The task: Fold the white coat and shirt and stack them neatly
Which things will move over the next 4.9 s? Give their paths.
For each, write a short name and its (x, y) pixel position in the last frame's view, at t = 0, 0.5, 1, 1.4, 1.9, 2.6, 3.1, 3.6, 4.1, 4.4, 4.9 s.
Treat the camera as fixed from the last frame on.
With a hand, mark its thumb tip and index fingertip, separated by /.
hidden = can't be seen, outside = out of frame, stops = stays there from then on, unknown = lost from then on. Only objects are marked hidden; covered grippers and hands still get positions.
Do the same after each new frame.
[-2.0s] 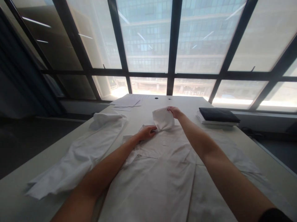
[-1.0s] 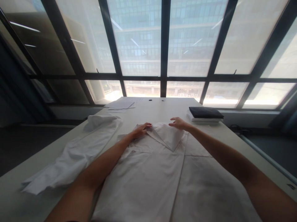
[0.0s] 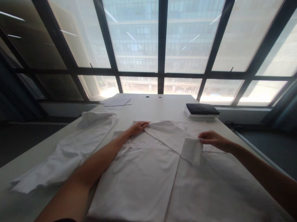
left hand: (147, 125)/(150, 123) (147, 125)/(150, 123) (148, 126)/(150, 123) (148, 125)/(150, 123) (144, 122)/(147, 121) (138, 120)/(137, 118) (147, 126)/(150, 121) (146, 125)/(144, 120) (145, 125)/(144, 120) (145, 125)/(144, 120) (153, 125)/(151, 119)
right hand: (201, 142)/(197, 140) (210, 149)/(213, 148) (214, 172)/(205, 164) (227, 169)/(209, 163) (200, 148)/(192, 143) (161, 120)/(162, 118) (155, 123)/(155, 120) (155, 132)/(160, 125) (166, 142)/(165, 134) (167, 151)/(164, 142) (169, 166)/(162, 153)

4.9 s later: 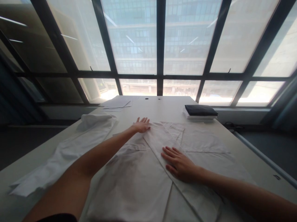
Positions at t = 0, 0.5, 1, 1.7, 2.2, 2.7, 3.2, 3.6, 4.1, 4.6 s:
left hand: (152, 127)/(151, 121) (163, 126)/(160, 121) (163, 126)/(162, 120) (160, 125)/(161, 121) (164, 128)/(166, 123) (145, 125)/(143, 121) (143, 124)/(141, 120) (142, 125)/(142, 122) (142, 125)/(142, 122) (154, 133)/(158, 128)
right hand: (167, 167)/(161, 154) (167, 167)/(161, 154) (167, 173)/(159, 158) (160, 142)/(160, 134) (162, 135)/(165, 128) (162, 135)/(165, 128) (156, 144)/(152, 135) (159, 137)/(160, 130) (154, 147)/(150, 139) (157, 141)/(156, 133)

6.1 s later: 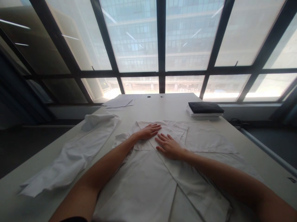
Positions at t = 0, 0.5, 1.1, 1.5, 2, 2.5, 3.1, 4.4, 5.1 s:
right hand: (156, 147)/(155, 138) (162, 139)/(164, 131) (158, 145)/(158, 135) (164, 139)/(167, 130) (159, 143)/(160, 133) (163, 138)/(164, 130) (163, 139)/(163, 131) (158, 143)/(157, 135) (158, 144)/(157, 135)

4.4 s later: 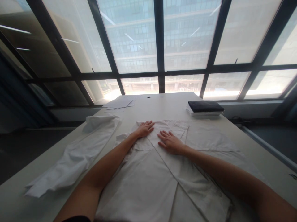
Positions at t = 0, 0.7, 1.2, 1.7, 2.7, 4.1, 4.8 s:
right hand: (159, 143)/(158, 135) (159, 144)/(157, 135) (161, 141)/(161, 133) (160, 143)/(159, 135) (160, 142)/(160, 133) (160, 143)/(159, 134) (160, 134)/(161, 127)

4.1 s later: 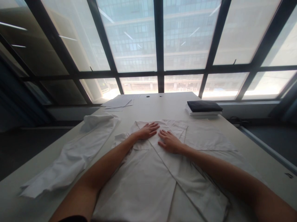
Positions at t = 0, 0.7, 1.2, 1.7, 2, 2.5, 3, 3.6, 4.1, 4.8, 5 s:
left hand: (157, 131)/(159, 126) (155, 129)/(157, 125) (152, 127)/(150, 122) (138, 121)/(136, 119) (126, 138)/(125, 131) (120, 150)/(119, 153) (114, 144)/(113, 150) (112, 156)/(105, 162) (108, 155)/(103, 158) (133, 156)/(137, 150) (127, 144)/(131, 140)
right hand: (159, 143)/(158, 133) (159, 134)/(159, 127) (156, 126)/(160, 120) (157, 125)/(160, 119) (158, 126)/(161, 120) (158, 126)/(161, 121) (152, 128)/(149, 123) (121, 141)/(119, 140) (121, 136)/(116, 133) (141, 133)/(138, 136) (145, 130)/(138, 134)

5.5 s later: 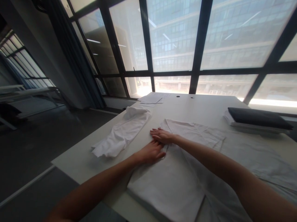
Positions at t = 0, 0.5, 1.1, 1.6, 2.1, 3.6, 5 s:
left hand: (166, 155)/(168, 144) (161, 140)/(165, 137) (162, 144)/(168, 142) (171, 160)/(176, 149) (165, 136)/(165, 129) (157, 127)/(161, 124) (155, 157)/(162, 140)
right hand: (153, 137)/(149, 135) (159, 130)/(158, 124) (171, 119)/(168, 114) (167, 140)/(164, 134) (167, 142)/(164, 135) stops

